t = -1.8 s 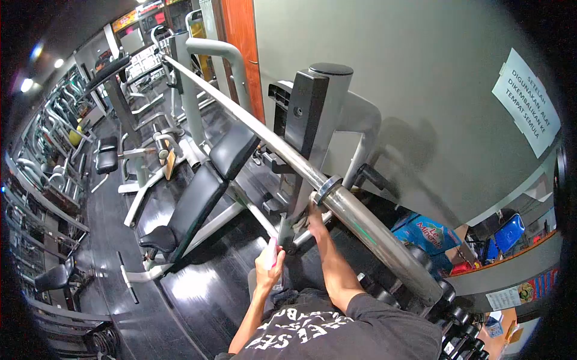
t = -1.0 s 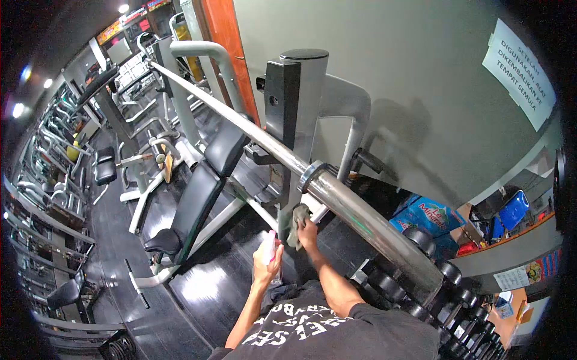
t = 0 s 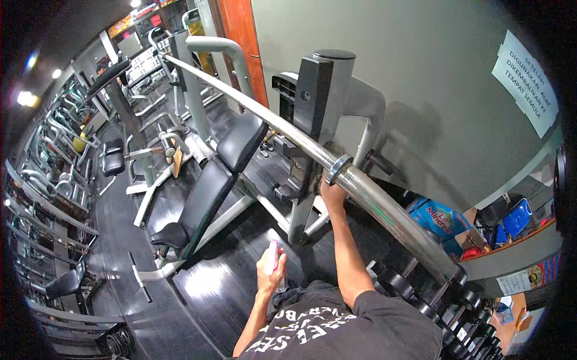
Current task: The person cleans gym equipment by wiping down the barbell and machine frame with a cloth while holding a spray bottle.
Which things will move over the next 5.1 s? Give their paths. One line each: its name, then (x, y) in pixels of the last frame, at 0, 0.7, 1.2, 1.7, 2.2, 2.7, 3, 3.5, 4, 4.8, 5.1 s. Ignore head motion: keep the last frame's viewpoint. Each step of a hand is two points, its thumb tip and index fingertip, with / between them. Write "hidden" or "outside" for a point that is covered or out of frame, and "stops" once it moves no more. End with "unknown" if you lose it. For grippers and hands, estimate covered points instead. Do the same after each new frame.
pink spray bottle: (273, 258) (268, 247) (253, 246) (246, 246) (256, 243) (265, 248) (271, 253) (277, 254) (271, 253) (275, 250) (277, 249)
beige cleaning cloth: (332, 155) (317, 185) (334, 181) (296, 231) (321, 187) (315, 197) (324, 180) (327, 190) (305, 206) (303, 213) (344, 156)
left hand: (284, 252)/(279, 246) (279, 246)/(274, 235) (264, 245)/(262, 240) (258, 249)/(257, 245) (266, 244)/(265, 241) (276, 248)/(275, 242) (282, 254)/(281, 246) (289, 253)/(287, 249) (283, 252)/(281, 248) (287, 250)/(285, 245) (289, 249)/(287, 245)
right hand: (322, 169)/(338, 156) (322, 173)/(339, 163) (343, 170)/(349, 166) (304, 225)/(307, 217) (329, 181)/(340, 177) (326, 185)/(335, 179) (316, 182)/(329, 176) (319, 183)/(327, 179) (302, 202)/(310, 195) (304, 210)/(312, 202) (332, 173)/(339, 167)

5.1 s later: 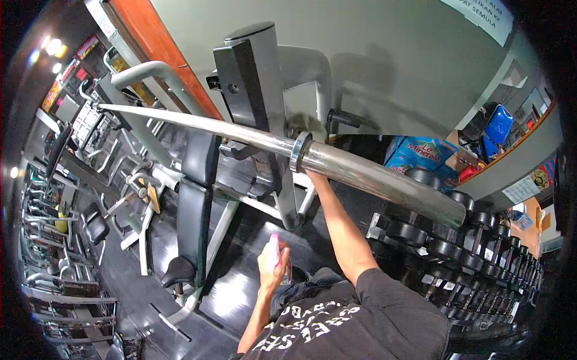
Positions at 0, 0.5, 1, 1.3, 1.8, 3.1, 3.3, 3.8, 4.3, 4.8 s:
pink spray bottle: (275, 251) (265, 256) (261, 264) (262, 261) (264, 259) (269, 259) (265, 260) (265, 265) stops
beige cleaning cloth: (304, 129) (302, 152) (300, 169) (302, 184) (288, 214) (309, 168) (274, 161) (292, 159) (279, 165) (284, 167)
left hand: (286, 246)/(283, 243) (273, 248)/(269, 243) (270, 257)/(264, 250) (271, 254)/(267, 249) (275, 251)/(271, 247) (281, 252)/(277, 249) (277, 254)/(273, 249) (277, 258)/(273, 253) stops
right hand: (299, 151)/(303, 142) (304, 137)/(304, 134) (298, 166)/(295, 165) (304, 174)/(302, 175) (287, 208)/(289, 203) (318, 156)/(313, 150) (282, 154)/(289, 147) (276, 160)/(282, 154) (275, 170)/(277, 153) (279, 171)/(284, 154)

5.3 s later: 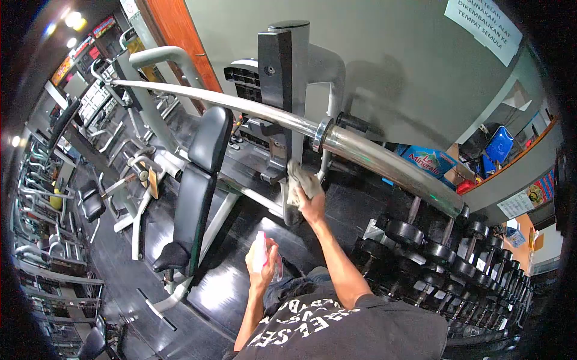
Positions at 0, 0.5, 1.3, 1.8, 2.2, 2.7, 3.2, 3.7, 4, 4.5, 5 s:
pink spray bottle: (262, 252) (263, 254) (278, 246) (278, 249) (279, 249) (273, 261) (281, 255) (280, 251) (284, 240) (285, 241) (267, 261)
beige cleaning cloth: (300, 184) (276, 170) (296, 195) (293, 158) (316, 169) (311, 158) (323, 218) (330, 251) (328, 249) (324, 226) (292, 208)
left hand: (275, 244)/(271, 240) (276, 244)/(272, 239) (290, 238)/(287, 235) (291, 242)/(288, 239) (294, 243)/(291, 242) (285, 254)/(281, 250) (297, 255)/(284, 239) (291, 248)/(287, 237) (293, 235)/(289, 232) (296, 237)/(292, 237) (277, 255)/(274, 252)
right hand: (295, 184)/(298, 173) (278, 178)/(284, 173) (292, 194)/(295, 182) (293, 163)/(297, 150) (314, 165)/(316, 161) (307, 149)/(308, 141) (334, 210)/(326, 205) (344, 246)/(337, 240) (343, 246)/(333, 237) (336, 225)/(329, 216) (288, 210)/(294, 200)

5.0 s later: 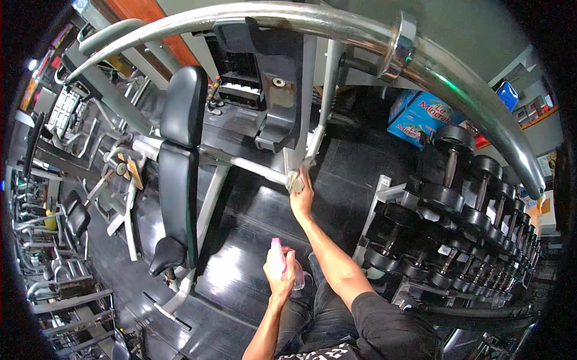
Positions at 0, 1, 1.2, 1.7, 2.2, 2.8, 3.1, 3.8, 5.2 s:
pink spray bottle: (279, 259) (273, 261) (269, 263) (273, 266) (274, 274) (278, 278) (271, 280) (282, 264) (287, 254)
beige cleaning cloth: (299, 177) (331, 85) (323, 99) (324, 105) (304, 174) (274, 205) (285, 152) (314, 203) (303, 161)
left hand: (292, 250)/(288, 245) (284, 253)/(280, 247) (281, 255)/(278, 250) (285, 259)/(281, 252) (285, 266)/(281, 260) (290, 272)/(283, 261) (284, 273)/(276, 263) (293, 259)/(289, 252) (298, 248)/(294, 246)
right hand: (294, 180)/(300, 166) (320, 89)/(326, 74) (314, 100)/(310, 94) (324, 98)/(314, 94) (311, 160)/(307, 157) (273, 197)/(279, 180) (280, 169)/(266, 161) (327, 200)/(322, 195) (295, 165)/(307, 153)

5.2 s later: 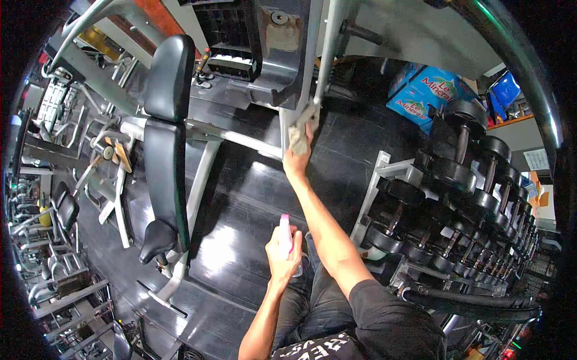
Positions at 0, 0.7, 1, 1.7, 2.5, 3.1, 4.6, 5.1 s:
pink spray bottle: (285, 237) (282, 247) (274, 249) (266, 261) (268, 263) (259, 276) (277, 339) (445, 107)
beige cleaning cloth: (302, 129) (332, 38) (315, 130) (321, 110) (284, 132) (297, 197) (399, 255) (471, 202)
left hand: (298, 229)/(293, 226) (294, 239)/(287, 232) (285, 240)/(279, 234) (278, 254)/(270, 245) (279, 256)/(274, 250) (269, 269)/(265, 263) (328, 349)/(328, 324) (490, 135)/(471, 123)
right hand: (293, 133)/(306, 120) (322, 41)/(308, 37) (309, 123)/(305, 125) (308, 125)/(317, 110) (283, 150)/(269, 141) (302, 192)/(298, 182) (444, 254)/(420, 224) (499, 214)/(487, 171)

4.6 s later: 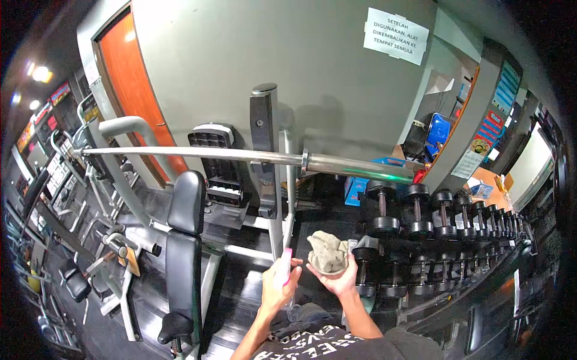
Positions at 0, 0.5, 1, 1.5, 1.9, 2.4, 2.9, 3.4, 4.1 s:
pink spray bottle: (285, 268) (302, 202) (341, 199) (348, 202) (290, 204) (280, 206) (271, 207) (266, 205) (264, 206)
beige cleaning cloth: (327, 252) (351, 223) (377, 224) (389, 216) (313, 151) (339, 154) (342, 156) (395, 161) (399, 158)
left hand: (301, 266)/(298, 260) (315, 202)/(310, 202) (352, 202)/(349, 201) (357, 208)/(355, 203) (303, 207)/(304, 204) (292, 208)/(293, 206) (283, 211)/(285, 209) (278, 206)/(279, 206) (276, 210)/(277, 208)
right hand: (349, 246)/(329, 238) (372, 220)/(353, 209) (397, 227)/(383, 211) (404, 224)/(399, 207) (313, 170)/(313, 153) (345, 174)/(348, 160) (341, 173)/(344, 163) (382, 174)/(385, 165) (395, 158)/(402, 153)

